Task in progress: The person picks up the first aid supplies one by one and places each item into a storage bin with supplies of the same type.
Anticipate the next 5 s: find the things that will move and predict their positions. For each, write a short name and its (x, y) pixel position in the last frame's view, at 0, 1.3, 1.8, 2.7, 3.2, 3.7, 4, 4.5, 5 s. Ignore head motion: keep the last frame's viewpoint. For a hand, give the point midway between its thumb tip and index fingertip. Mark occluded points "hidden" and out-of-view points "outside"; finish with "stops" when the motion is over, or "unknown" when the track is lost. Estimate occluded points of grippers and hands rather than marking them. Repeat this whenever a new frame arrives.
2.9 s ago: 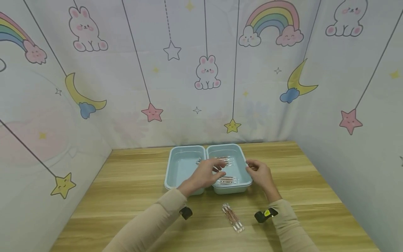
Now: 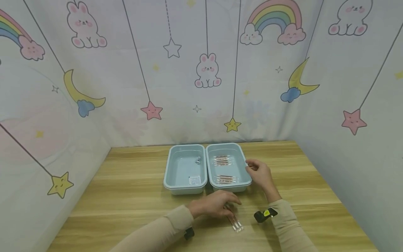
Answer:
clear packet of brown cotton swabs: (233, 220) (232, 220) (234, 221) (237, 216) (237, 211) (239, 205) (240, 198) (239, 186) (237, 173)
left hand: (234, 208) (228, 216) (229, 217) (229, 211) (231, 209) (234, 204) (235, 198) (234, 186) (233, 174)

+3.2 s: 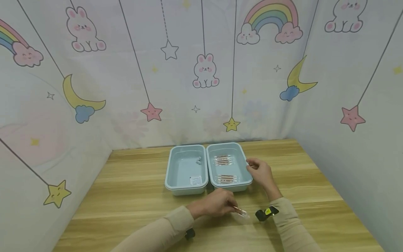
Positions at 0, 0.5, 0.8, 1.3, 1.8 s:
clear packet of brown cotton swabs: (238, 210) (240, 204) (240, 197) (239, 185) (237, 172)
left hand: (232, 208) (235, 203) (235, 197) (234, 185) (233, 173)

